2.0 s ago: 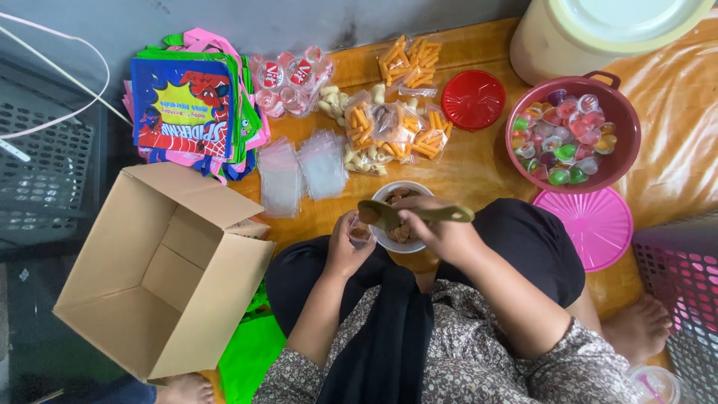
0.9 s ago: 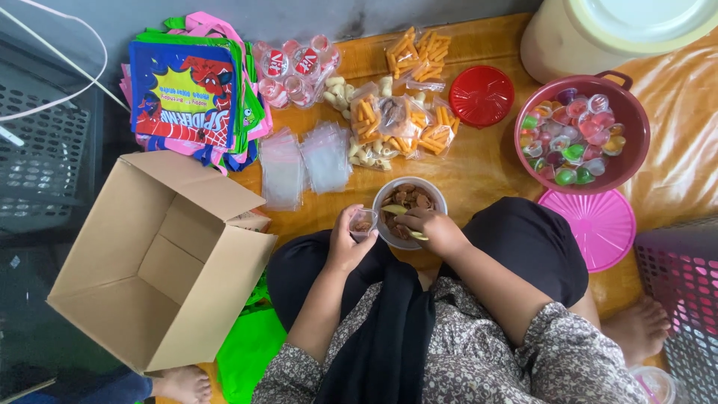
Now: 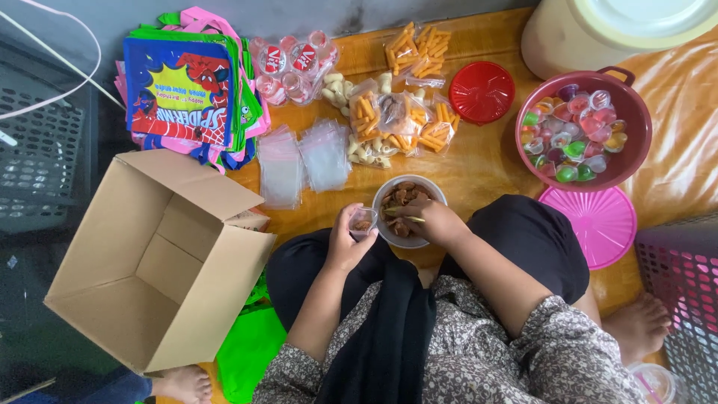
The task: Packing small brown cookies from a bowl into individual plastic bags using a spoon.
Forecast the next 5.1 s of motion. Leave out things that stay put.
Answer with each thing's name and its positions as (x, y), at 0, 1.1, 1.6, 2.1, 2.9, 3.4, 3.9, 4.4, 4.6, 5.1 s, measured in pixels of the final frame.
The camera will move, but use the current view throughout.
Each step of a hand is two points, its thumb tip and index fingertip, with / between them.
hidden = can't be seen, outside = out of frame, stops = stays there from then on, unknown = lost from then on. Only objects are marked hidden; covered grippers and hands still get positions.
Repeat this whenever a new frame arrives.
olive green plastic spoon: (406, 217) (410, 219) (411, 213) (414, 207) (401, 199) (413, 212) (415, 209) (428, 197) (441, 185) (410, 222)
small clear zip bag: (361, 223) (361, 222) (361, 222) (363, 222) (369, 226) (393, 250) (393, 245) (354, 226) (359, 232) (369, 239)
left hand: (378, 232)/(362, 205) (378, 231)/(363, 204) (379, 231)/(363, 204) (379, 233)/(365, 205) (383, 237)/(372, 210) (392, 266)/(395, 238) (391, 262)/(396, 236) (355, 229)/(348, 199) (358, 233)/(355, 203) (370, 235)/(375, 215)
right hand: (405, 221)/(397, 214) (407, 218)/(406, 214) (407, 219)/(408, 216) (413, 205)/(412, 198) (393, 204)/(408, 213) (408, 213)/(405, 207) (410, 208)/(411, 205) (430, 189)/(428, 190) (429, 180)/(428, 176) (397, 224)/(388, 223)

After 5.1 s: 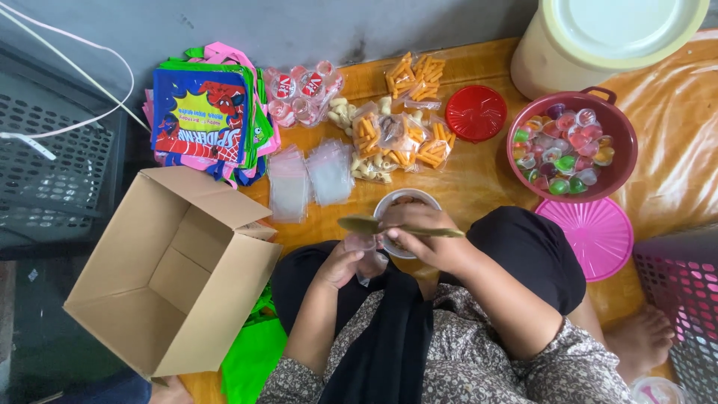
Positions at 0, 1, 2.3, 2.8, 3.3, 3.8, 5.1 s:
olive green plastic spoon: (398, 229) (395, 228) (389, 246) (394, 246) (400, 241) (393, 119) (440, 200)
small clear zip bag: (366, 254) (371, 258) (377, 261) (374, 263) (386, 256) (367, 129) (328, 144)
left hand: (367, 249)/(371, 231) (394, 275)/(385, 261) (372, 248)/(376, 248) (366, 246)/(369, 248) (370, 250)/(369, 246) (331, 207)/(330, 205) (327, 225)/(329, 211)
right hand: (386, 231)/(378, 230) (394, 249)/(395, 246) (388, 254)/(399, 250) (396, 254)/(396, 244) (401, 249)/(407, 245) (383, 131)/(389, 134) (411, 212)/(410, 189)

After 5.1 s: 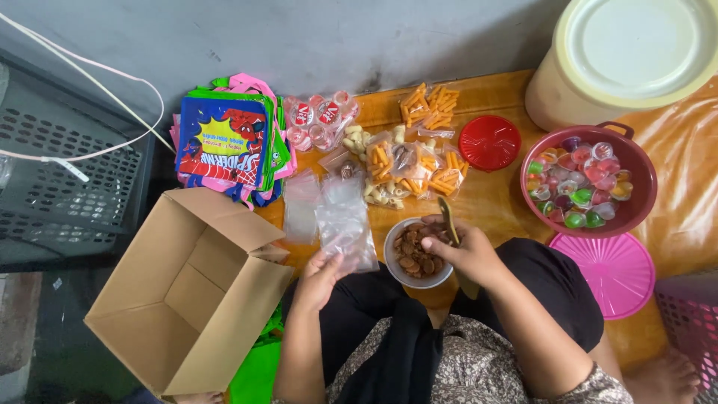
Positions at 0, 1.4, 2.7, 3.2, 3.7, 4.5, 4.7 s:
olive green plastic spoon: (453, 236) (521, 267) (425, 273) (420, 263) (437, 257) (439, 245) (411, 266)
small clear zip bag: (349, 241) (469, 266) (364, 277) (368, 287) (368, 278) (377, 282) (379, 287)
left hand: (340, 254)/(343, 240) (349, 249)/(351, 237) (370, 264)/(364, 253) (377, 270)/(369, 249) (381, 275)/(363, 244) (387, 277)/(376, 271) (392, 284)/(380, 275)
right hand: (424, 248)/(423, 223) (484, 257)/(486, 253) (420, 279)/(416, 273) (407, 268)/(414, 270) (440, 248)/(441, 245) (443, 238)/(435, 232) (410, 269)/(406, 262)

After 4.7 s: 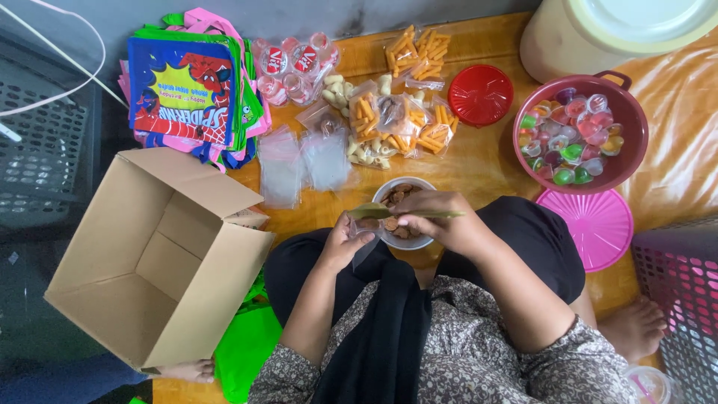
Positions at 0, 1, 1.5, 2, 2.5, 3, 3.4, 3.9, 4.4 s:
olive green plastic spoon: (398, 213) (406, 210) (435, 201) (424, 193) (422, 207) (421, 227) (421, 217) (444, 197) (399, 208)
left hand: (376, 234)/(363, 226) (366, 225)/(357, 204) (375, 234)/(362, 203) (384, 245)/(374, 218) (379, 242)/(370, 210) (379, 243)/(370, 211) (379, 244)/(371, 212) (378, 244)/(369, 210) (379, 245)/(369, 220)
right hand: (397, 216)/(393, 209) (391, 214)/(405, 215) (444, 189)/(444, 189) (425, 191)/(424, 185) (417, 210)/(414, 204) (419, 235)/(415, 229) (418, 220)/(418, 218) (455, 182)/(448, 186) (398, 211)/(392, 207)

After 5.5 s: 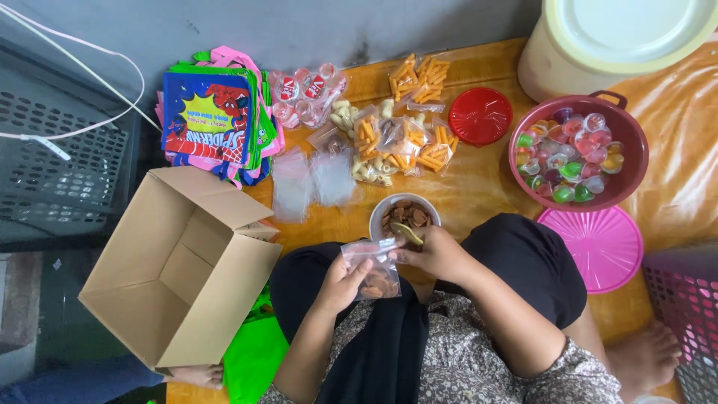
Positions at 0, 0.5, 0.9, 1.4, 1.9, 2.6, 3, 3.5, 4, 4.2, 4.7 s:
olive green plastic spoon: (407, 235) (434, 230) (426, 234) (408, 234) (396, 238) (400, 237) (397, 244) (406, 249) (425, 247) (441, 239) (563, 228)
small clear zip bag: (372, 269) (385, 255) (388, 247) (385, 244) (380, 249) (380, 250) (379, 256) (377, 254) (386, 250) (392, 246) (378, 131)
left hand: (378, 262)/(379, 249) (404, 266)/(399, 252) (378, 243)/(382, 238) (371, 245)/(373, 240) (372, 250)/(375, 243) (370, 250)/(372, 244) (380, 254)/(379, 247) (373, 259)/(375, 255) (371, 251)/(374, 248) (377, 236)/(381, 235) (337, 112)/(338, 107)
right hand: (394, 259)/(397, 253) (409, 248)/(408, 243) (401, 255)/(402, 244) (394, 252)/(392, 237) (396, 252)/(386, 237) (394, 250)/(393, 242) (393, 256)/(389, 247) (401, 260)/(393, 253) (420, 260)/(407, 241) (430, 246)/(425, 235) (536, 226)/(538, 224)

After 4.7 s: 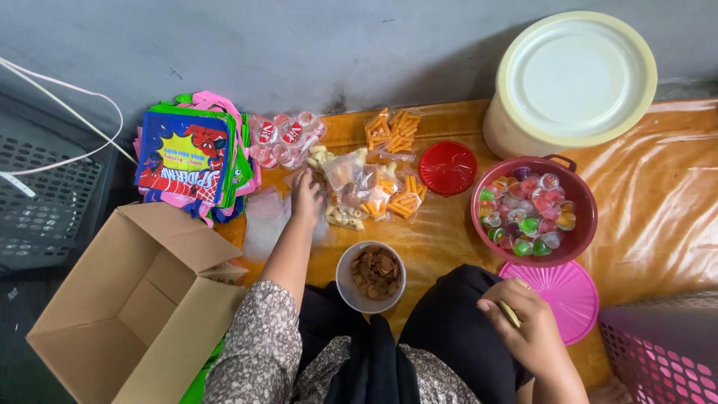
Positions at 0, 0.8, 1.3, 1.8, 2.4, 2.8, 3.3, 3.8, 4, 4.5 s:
olive green plastic spoon: (508, 313) (496, 311) (425, 299) (386, 314) (381, 311) (376, 314) (385, 311) (392, 316) (392, 309) (382, 301)
small clear zip bag: hidden (310, 234) (315, 301) (314, 305) (318, 308) (320, 310) stops
left hand: (306, 174)/(309, 167) (310, 249)/(310, 238) (302, 292)/(306, 288) (308, 291)/(307, 286) (319, 291)/(324, 280) (325, 294)/(329, 282) (327, 295)/(329, 283) (326, 295)/(329, 282) (326, 292)/(330, 285) (324, 291)/(322, 290)
right hand: (483, 309)/(485, 307) (489, 301)/(467, 306) (420, 296)/(415, 294) (380, 322)/(380, 313) (375, 318)/(372, 309) (371, 333)/(364, 322) (379, 319)/(375, 312) (386, 322)/(383, 316) (388, 317)/(386, 309) (381, 310)/(378, 304)

